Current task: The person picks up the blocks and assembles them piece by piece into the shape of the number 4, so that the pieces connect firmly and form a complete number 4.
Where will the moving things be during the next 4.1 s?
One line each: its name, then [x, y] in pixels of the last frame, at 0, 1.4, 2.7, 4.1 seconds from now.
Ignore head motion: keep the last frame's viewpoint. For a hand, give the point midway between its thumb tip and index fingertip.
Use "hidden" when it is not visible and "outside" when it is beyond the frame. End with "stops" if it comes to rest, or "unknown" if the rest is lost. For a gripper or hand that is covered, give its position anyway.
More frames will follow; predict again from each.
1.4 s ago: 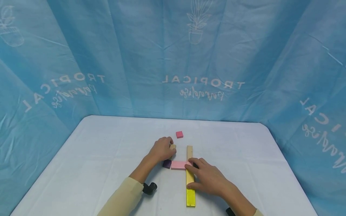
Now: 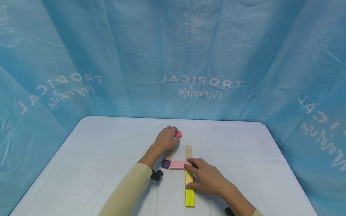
small pink square block: [178, 134] [178, 138] [175, 142] [175, 142]

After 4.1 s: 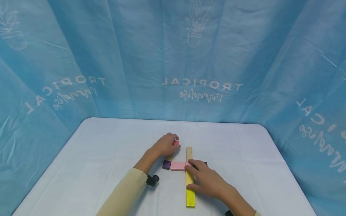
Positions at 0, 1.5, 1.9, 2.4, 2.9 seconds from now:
left hand: [175, 142] [168, 159] stops
right hand: [181, 177] [192, 174] stops

